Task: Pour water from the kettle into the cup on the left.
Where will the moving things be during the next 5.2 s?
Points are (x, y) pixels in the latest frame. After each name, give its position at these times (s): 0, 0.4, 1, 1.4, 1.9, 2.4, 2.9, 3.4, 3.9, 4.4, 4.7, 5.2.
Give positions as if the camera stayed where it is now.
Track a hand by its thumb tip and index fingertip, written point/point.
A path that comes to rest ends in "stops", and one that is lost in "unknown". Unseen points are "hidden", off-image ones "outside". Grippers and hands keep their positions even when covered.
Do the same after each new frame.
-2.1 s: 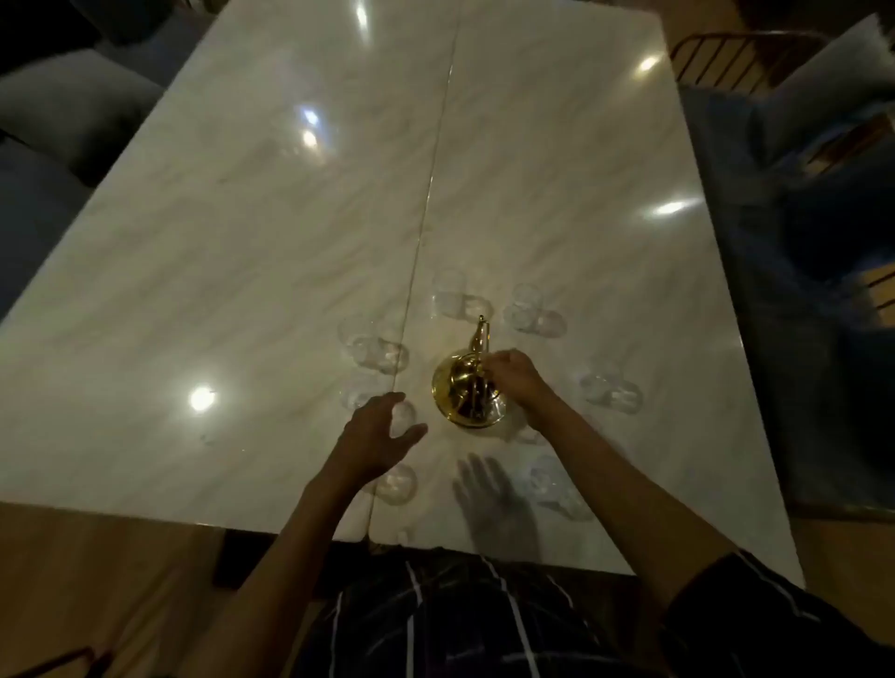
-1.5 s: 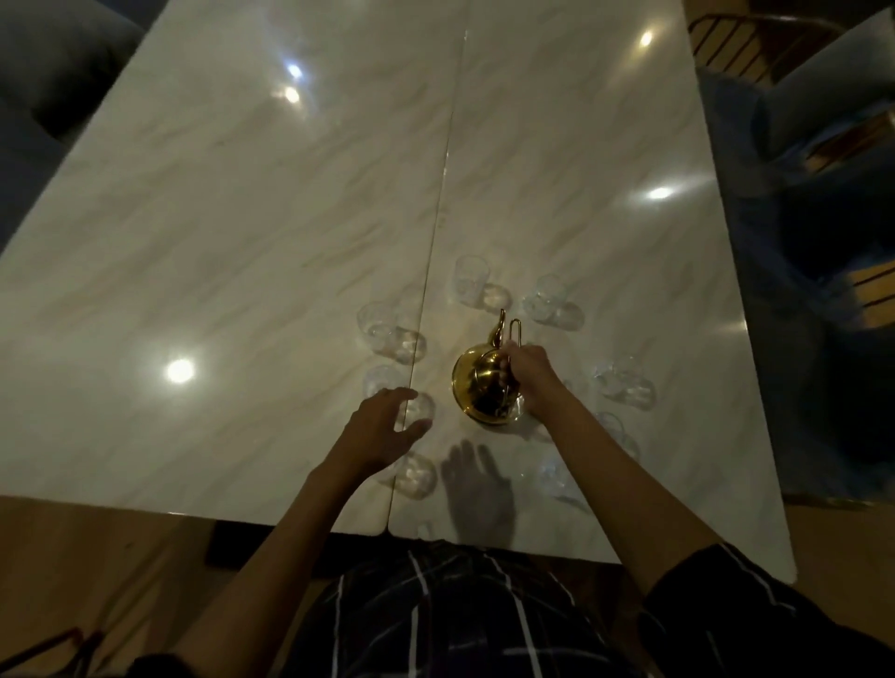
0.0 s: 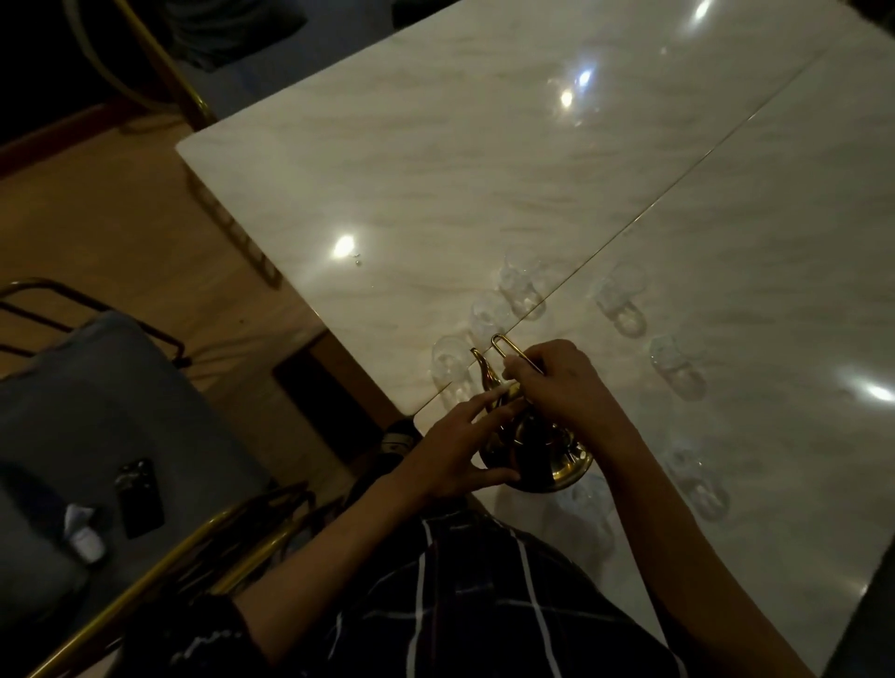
golden kettle: (534, 439) (538, 447) (547, 449) (550, 452) (553, 450) stops
left hand: (519, 472)/(523, 391) (523, 480)/(528, 394) (530, 483)/(534, 397) (530, 485)/(534, 399) (534, 484)/(537, 400) stops
right hand: (510, 353)/(509, 380) (513, 356)/(509, 381) (521, 357)/(517, 384) stops

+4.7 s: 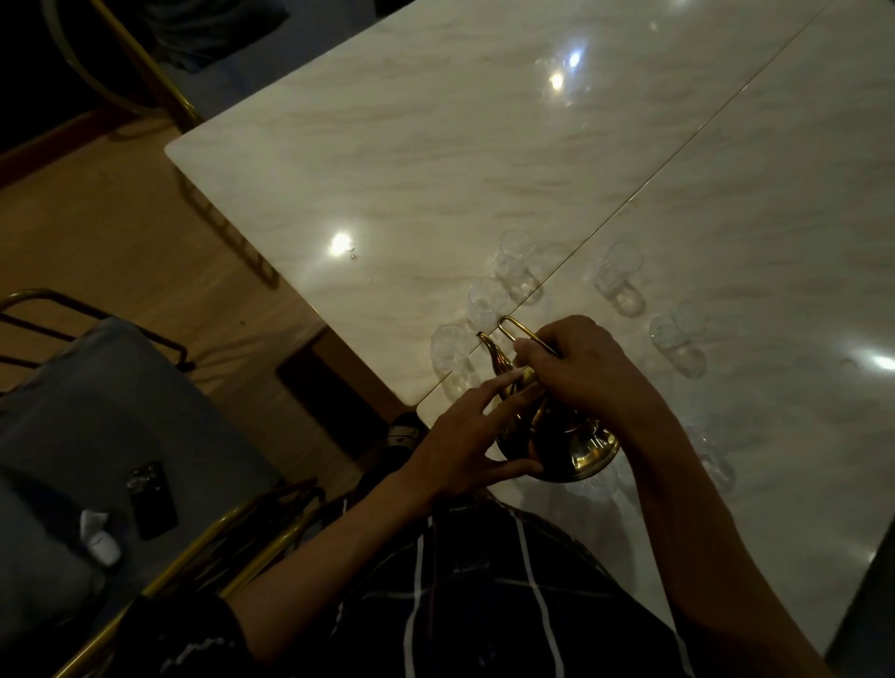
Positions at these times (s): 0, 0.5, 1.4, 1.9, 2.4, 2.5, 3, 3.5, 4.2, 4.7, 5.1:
golden kettle: (557, 428) (556, 427) (554, 425) (556, 424) (558, 426) (558, 426) (557, 426) (553, 427) (530, 420) (523, 400) (547, 368)
left hand: (541, 462)/(537, 378) (539, 461)/(536, 377) (538, 459)/(533, 374) (539, 459)/(536, 374) (540, 461)/(537, 374) (541, 462)/(538, 375) (539, 462)/(537, 374) (537, 462)/(532, 375) (515, 445)/(520, 375) (508, 419)/(515, 365) (526, 390)/(540, 327)
right hand: (520, 336)/(519, 362) (519, 335)/(517, 363) (515, 333)/(518, 361) (518, 332)/(520, 362) (521, 332)/(522, 362) (520, 333)/(524, 363) (520, 333)/(521, 362) (514, 334)/(517, 360) (506, 340)/(508, 373) (506, 326)/(508, 361) (532, 284)/(529, 315)

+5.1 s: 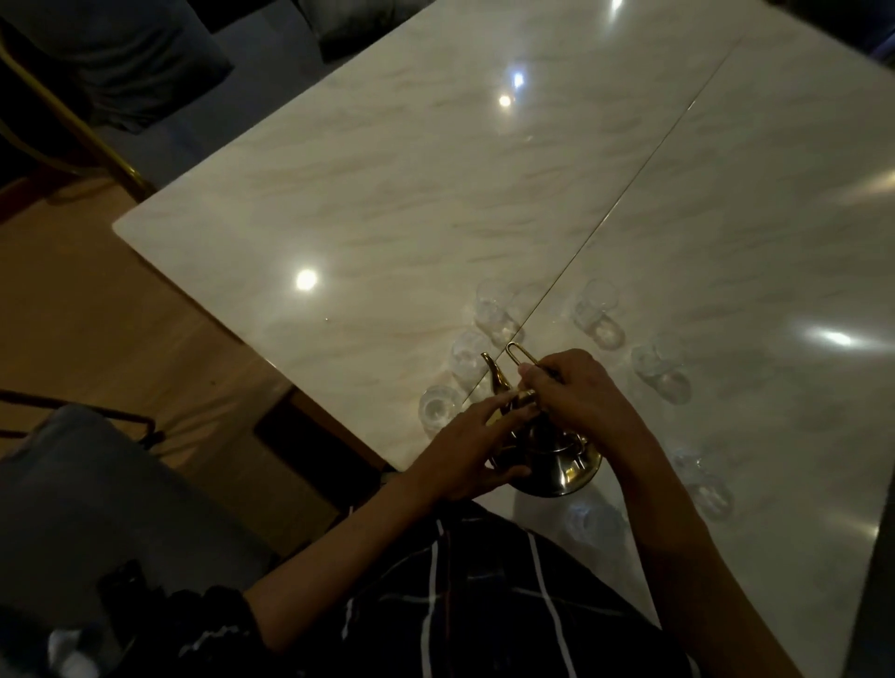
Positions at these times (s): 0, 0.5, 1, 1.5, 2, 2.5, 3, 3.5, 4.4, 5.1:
golden kettle: (548, 446) (564, 431) (571, 434) (579, 437) (579, 438) (580, 440) (581, 439) (581, 439) (573, 441) (560, 438)
left hand: (528, 467)/(535, 399) (543, 453)/(547, 384) (552, 457)/(554, 385) (557, 458)/(557, 385) (560, 461)/(557, 386) (559, 461)/(557, 387) (560, 462)/(560, 385) (561, 462)/(560, 386) (553, 464)/(554, 388) (541, 459)/(544, 386)
right hand: (524, 363)/(524, 394) (534, 337)/(530, 360) (539, 335)/(534, 360) (543, 337)/(538, 362) (545, 338)/(541, 362) (544, 338)/(538, 364) (546, 337)/(541, 362) (546, 338)/(541, 362) (540, 340)/(535, 364) (531, 340)/(527, 365)

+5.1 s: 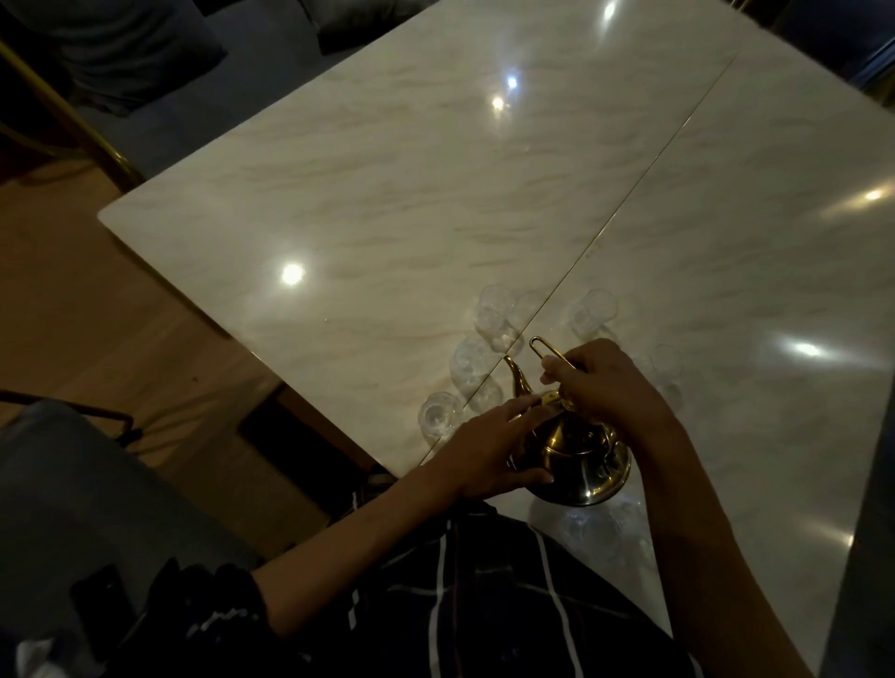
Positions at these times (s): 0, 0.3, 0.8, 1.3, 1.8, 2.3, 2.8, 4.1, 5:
golden kettle: (572, 452) (554, 445) (528, 427) (559, 387) (571, 360) (593, 355) (603, 355) stops
left hand: (551, 471)/(555, 398) (530, 464)/(546, 397) (513, 452)/(539, 393) (543, 419)/(561, 347) (562, 379)/(565, 322) (585, 374)/(580, 319) (593, 379)/(587, 319) stops
right hand: (547, 353)/(541, 378) (537, 356)/(532, 383) (534, 356)/(530, 384) (555, 302)/(548, 332) (555, 273)/(550, 297) (572, 264)/(570, 293) (581, 259)/(577, 287) (578, 251)/(575, 281) (578, 249)/(574, 279)

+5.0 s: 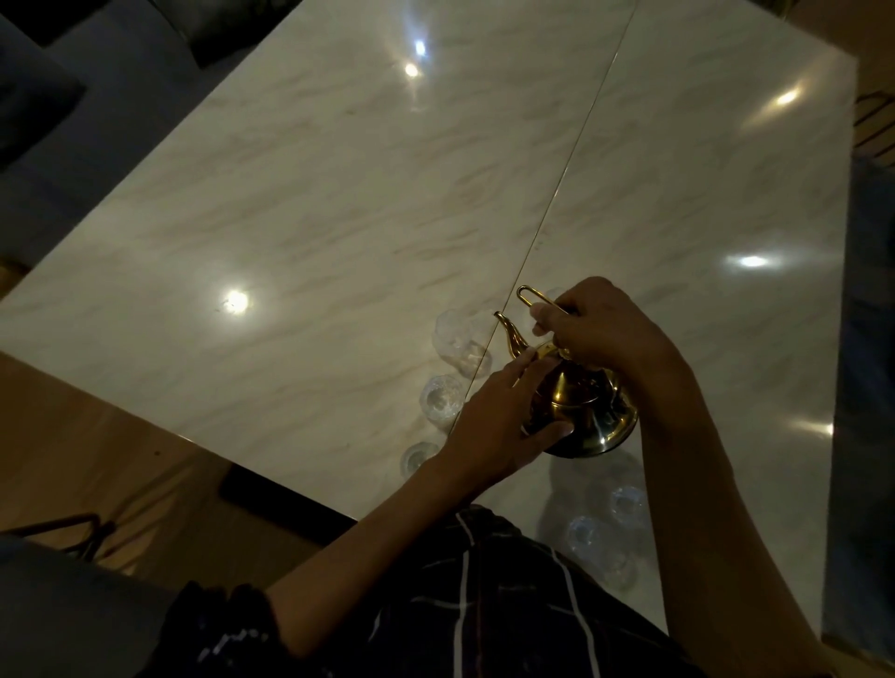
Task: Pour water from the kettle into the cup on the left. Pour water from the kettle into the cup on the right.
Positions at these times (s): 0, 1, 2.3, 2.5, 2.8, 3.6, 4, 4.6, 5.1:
golden kettle: (576, 401) (574, 401) (542, 405) (540, 409) (563, 429) (650, 450) (647, 402) (655, 376) (667, 376)
left hand: (570, 424)/(551, 353) (568, 425)/(549, 354) (535, 422)/(525, 361) (533, 428)/(528, 369) (552, 447)/(552, 389) (634, 468)/(631, 397) (635, 420)/(634, 355) (648, 391)/(642, 332) (660, 391)/(650, 325)
right hand: (529, 302)/(531, 331) (528, 302)/(530, 331) (511, 320)/(511, 347) (520, 332)/(519, 360) (553, 356)/(550, 385) (656, 375)/(644, 397) (652, 319)/(639, 340) (653, 287)/(640, 304) (663, 278)/(650, 296)

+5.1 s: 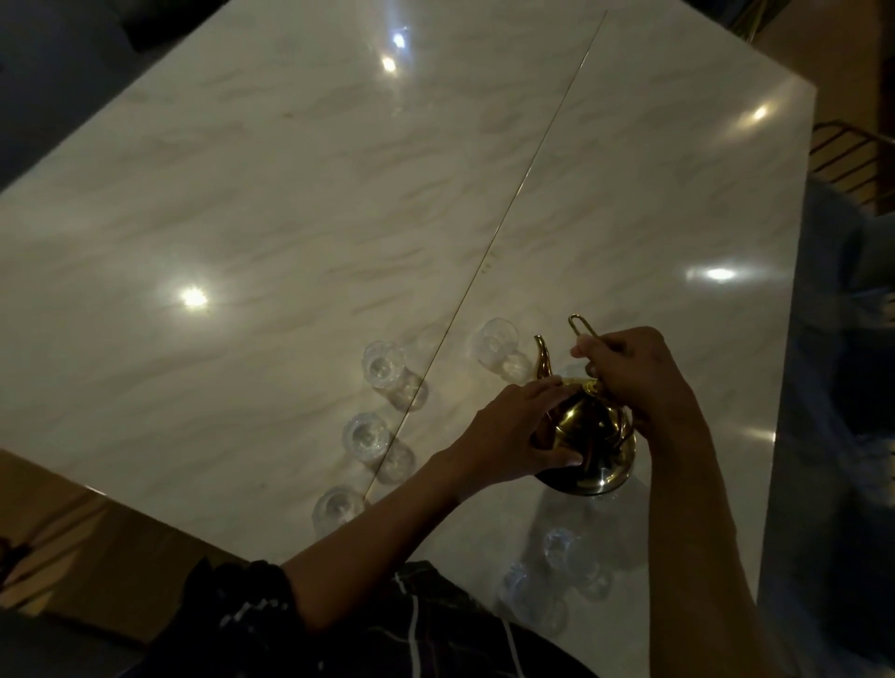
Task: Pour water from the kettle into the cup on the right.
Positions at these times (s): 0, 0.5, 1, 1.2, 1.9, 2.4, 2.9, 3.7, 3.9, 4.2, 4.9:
golden kettle: (583, 439) (594, 439) (608, 440) (612, 441) (613, 442) (618, 443) (622, 442) (616, 444) stops
left hand: (577, 454)/(573, 378) (587, 455)/(583, 378) (602, 459)/(595, 381) (605, 459)/(599, 380) (608, 460)/(601, 381) (611, 461)/(603, 381) (615, 462)/(606, 381) (610, 463)/(601, 383) (609, 463)/(598, 384) stops
right hand: (582, 334)/(571, 351) (595, 325)/(581, 342) (610, 324)/(595, 342) (611, 324)/(597, 341) (611, 325)/(599, 341) (617, 327)/(604, 341) (620, 328)/(608, 342) (611, 329)/(599, 343) (609, 329)/(597, 345) (605, 329)/(593, 345) (602, 328)/(592, 346)

